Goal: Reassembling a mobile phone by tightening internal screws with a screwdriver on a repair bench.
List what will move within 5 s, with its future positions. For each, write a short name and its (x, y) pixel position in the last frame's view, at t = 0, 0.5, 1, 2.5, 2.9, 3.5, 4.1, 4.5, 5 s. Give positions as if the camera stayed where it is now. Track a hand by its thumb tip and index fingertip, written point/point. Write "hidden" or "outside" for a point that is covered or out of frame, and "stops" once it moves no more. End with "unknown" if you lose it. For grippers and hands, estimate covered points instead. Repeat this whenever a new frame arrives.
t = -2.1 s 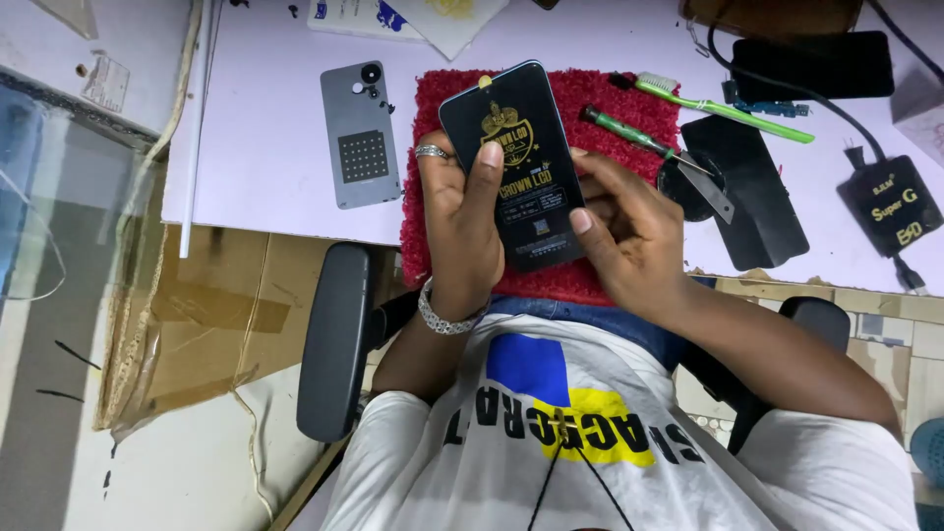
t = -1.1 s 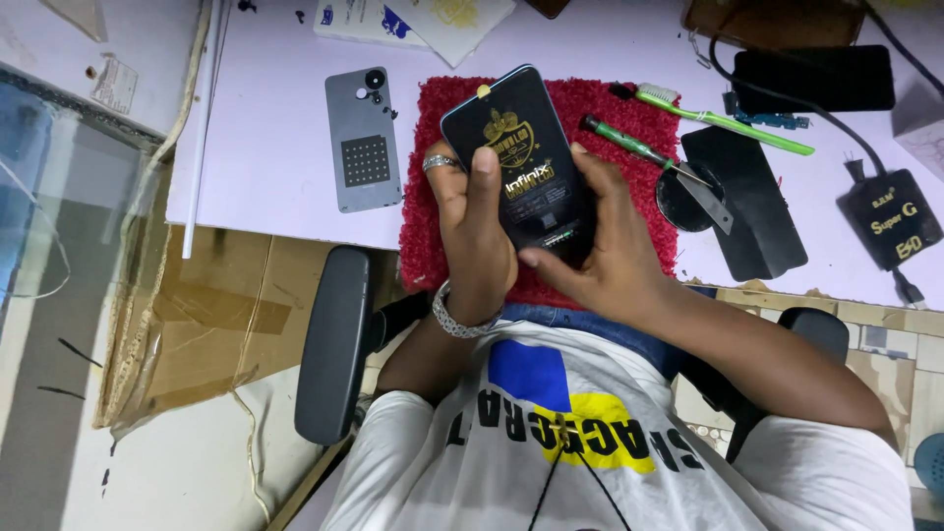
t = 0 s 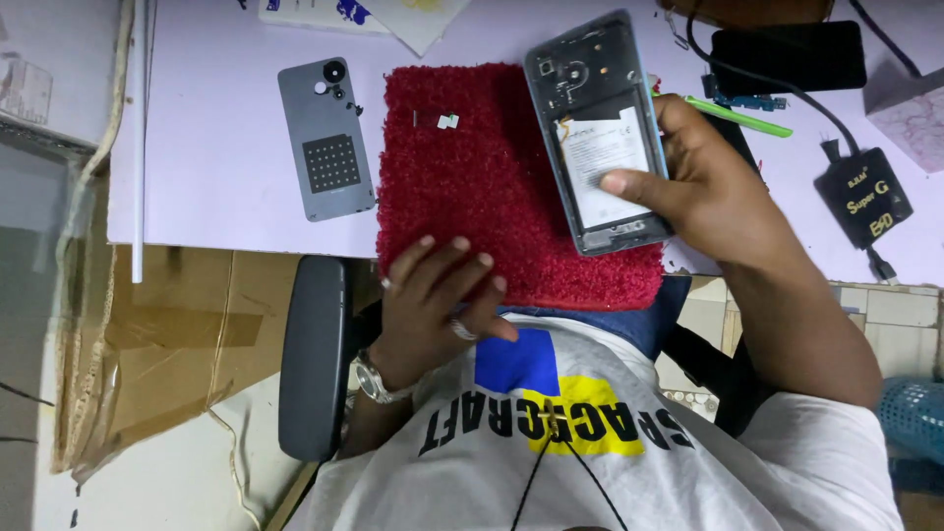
smartphone without back cover: (597, 133) (587, 267) (577, 250) stops
green precision screwdriver: (620, 137) (620, 137) (620, 137) (607, 79) (604, 79) (605, 83) (578, 120) stops
left hand: (522, 340)/(499, 287) (509, 298)/(509, 305) (511, 274)/(509, 280) (549, 265)/(551, 255) stops
right hand: (604, 185)/(615, 132) (591, 253)/(555, 217) (577, 239)/(553, 199) (593, 85)/(629, 10) (588, 89)/(620, 29) (593, 90)/(625, 26) (557, 148)/(602, 44) (554, 148)/(595, 46) (553, 146)/(594, 42)

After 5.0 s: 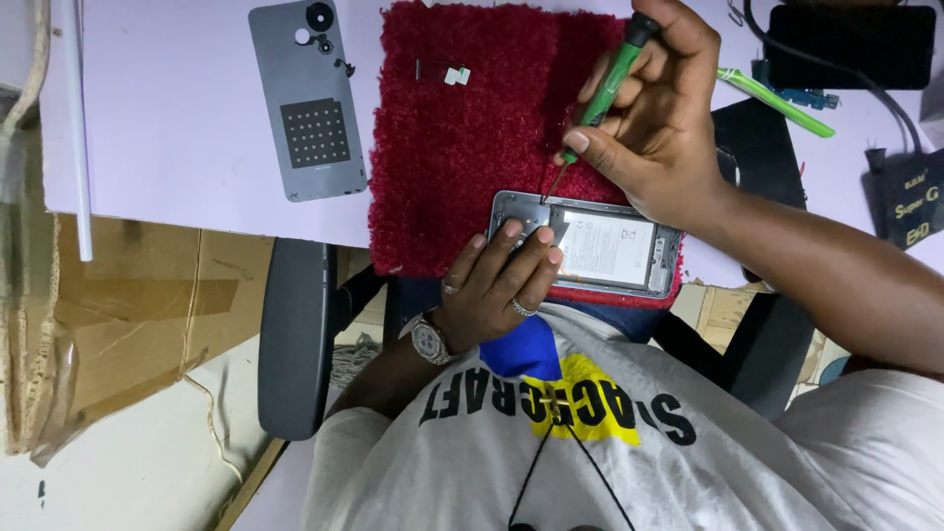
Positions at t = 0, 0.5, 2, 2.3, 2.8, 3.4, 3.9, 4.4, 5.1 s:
green precision screwdriver: (600, 103) (601, 104) (585, 178) (589, 156) (592, 151) (616, 101) (643, 55) (637, 64) (594, 118)
right hand: (572, 133)/(643, 14) (572, 136)/(643, 19) (545, 212)/(571, 166) (554, 215)/(552, 140) (575, 203)/(546, 112) (580, 120)/(685, 22) (631, 45)/outside (618, 52)/outside (568, 127)/(657, 70)

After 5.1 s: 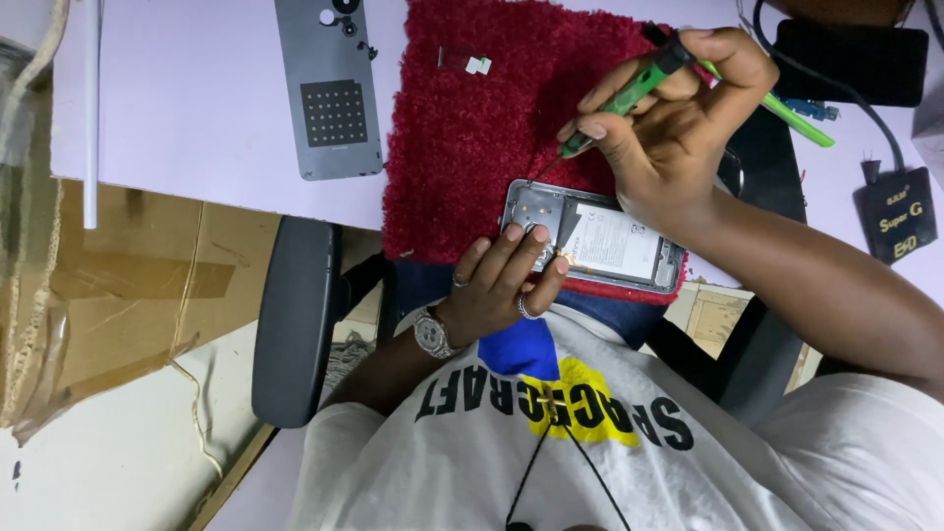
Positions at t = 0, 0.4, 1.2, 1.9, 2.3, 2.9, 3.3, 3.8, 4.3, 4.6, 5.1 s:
green precision screwdriver: (617, 106) (610, 110) (610, 106) (610, 118) (592, 162) (574, 154) (569, 152) (575, 147) (571, 154) (565, 156) (572, 103)
left hand: (560, 257)/(559, 263) (561, 257)/(560, 262) (562, 259)/(559, 264) (561, 259)/(560, 265) (561, 261)/(561, 263) (558, 252)/(552, 283) (496, 246)/(501, 256) (524, 294)/(501, 255) (535, 294)/(500, 257) (549, 283)/(499, 256) (532, 268)/(500, 256)
right hand: (589, 116)/(683, 59) (581, 118)/(669, 65) (579, 121)/(664, 58) (574, 132)/(670, 78) (556, 190)/(648, 126) (519, 197)/(553, 153) (552, 181)/(523, 135) (559, 176)/(547, 133) (557, 186)/(531, 147) (557, 177)/(541, 137) (532, 151)/(609, 50)

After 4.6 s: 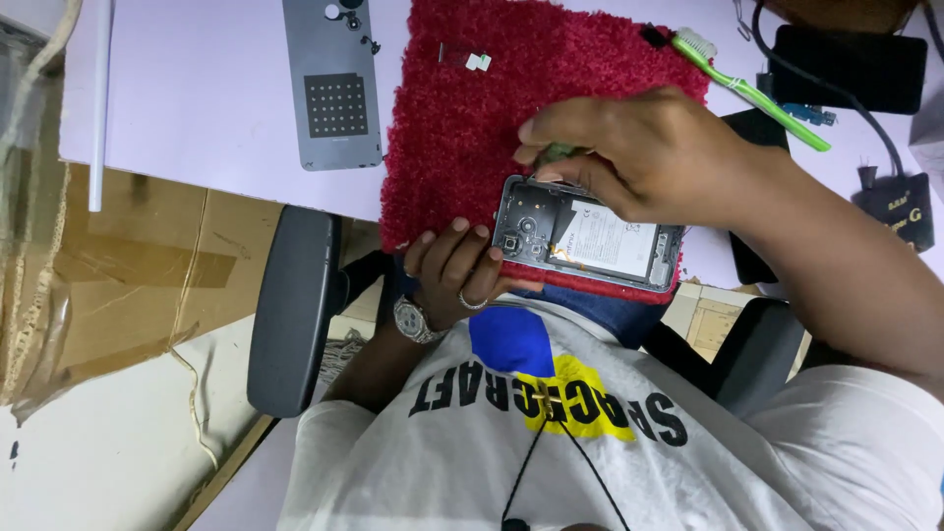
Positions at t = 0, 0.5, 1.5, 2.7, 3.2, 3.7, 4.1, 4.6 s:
green precision screwdriver: (558, 152) (565, 100) (567, 44) (562, 117) (563, 118) (560, 126) (561, 143) (532, 169)
left hand: (543, 281)/(493, 252) (526, 266)/(495, 253) (534, 256)/(493, 254) (522, 252)/(494, 253) (515, 253)/(493, 253) (537, 299)/(493, 252) (541, 293)/(492, 253) (542, 291)/(492, 253)
right hand: (549, 172)/(534, 132) (527, 147)/(601, 46) (533, 64)/outside (525, 140)/(604, 65) (526, 142)/(607, 65) (525, 153)/(601, 80) (528, 156)/(602, 96) (511, 204)/(513, 147)

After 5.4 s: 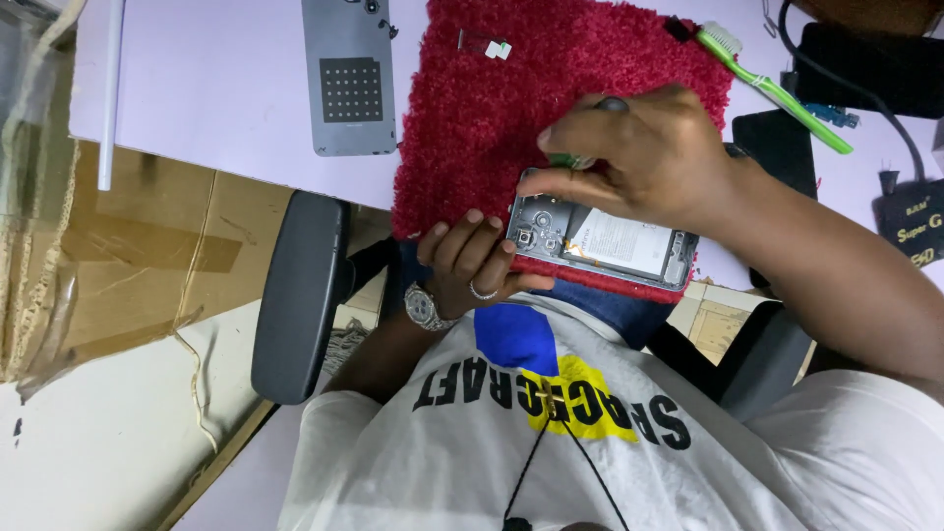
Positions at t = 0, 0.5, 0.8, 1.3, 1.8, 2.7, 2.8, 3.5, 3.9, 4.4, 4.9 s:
green precision screwdriver: (575, 150) hidden hidden hidden (549, 169) (588, 95) (588, 77) (574, 75) (605, 111) (587, 140) (575, 147)
right hand: (522, 200)/(550, 149) (536, 209)/(539, 169) (534, 215)/(527, 172) (544, 202)/(503, 168) (555, 180)/(519, 150) (550, 111)/(668, 9) (562, 94)/(657, 16) (547, 98)/(612, 16) (580, 125)/(651, 52) (560, 164)/(617, 77) (549, 169)/(598, 84)

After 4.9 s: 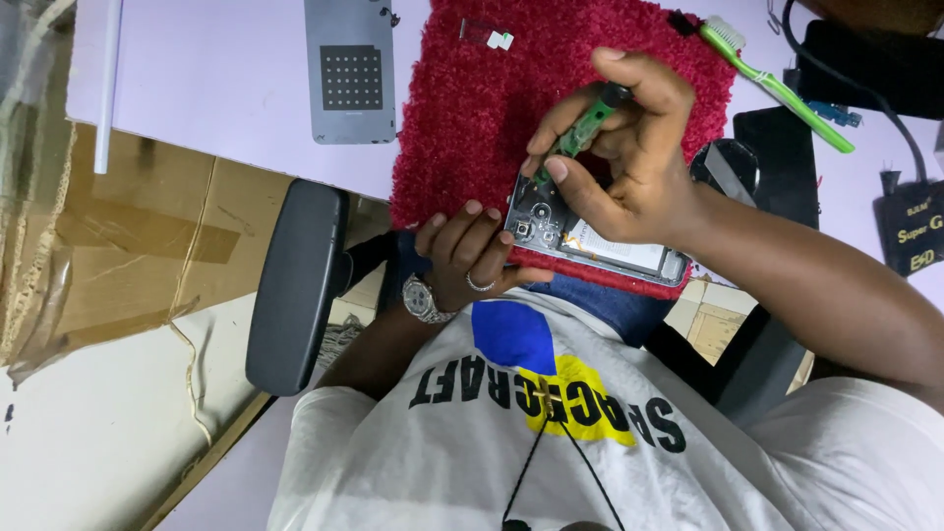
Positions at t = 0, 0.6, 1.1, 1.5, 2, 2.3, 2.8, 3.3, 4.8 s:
green precision screwdriver: (578, 136) (578, 138) (600, 135) (598, 139) (594, 149) (593, 142) (583, 142) (563, 165) (544, 173)
left hand: (556, 277)/(503, 238) (555, 279)/(504, 238) (531, 214)/(504, 199) (524, 202)/(511, 203) (523, 203)/(511, 201) (532, 223)/(499, 198) (542, 252)/(505, 232) (536, 270)/(509, 235) (615, 282)/(629, 254)
right hand: (552, 159)/(603, 70) (553, 162)/(598, 75) (576, 159)/(649, 67) (576, 162)/(645, 73) (571, 167)/(632, 88) (570, 162)/(630, 84) (560, 162)/(610, 81) (554, 205)/(569, 122) (540, 205)/(518, 142)

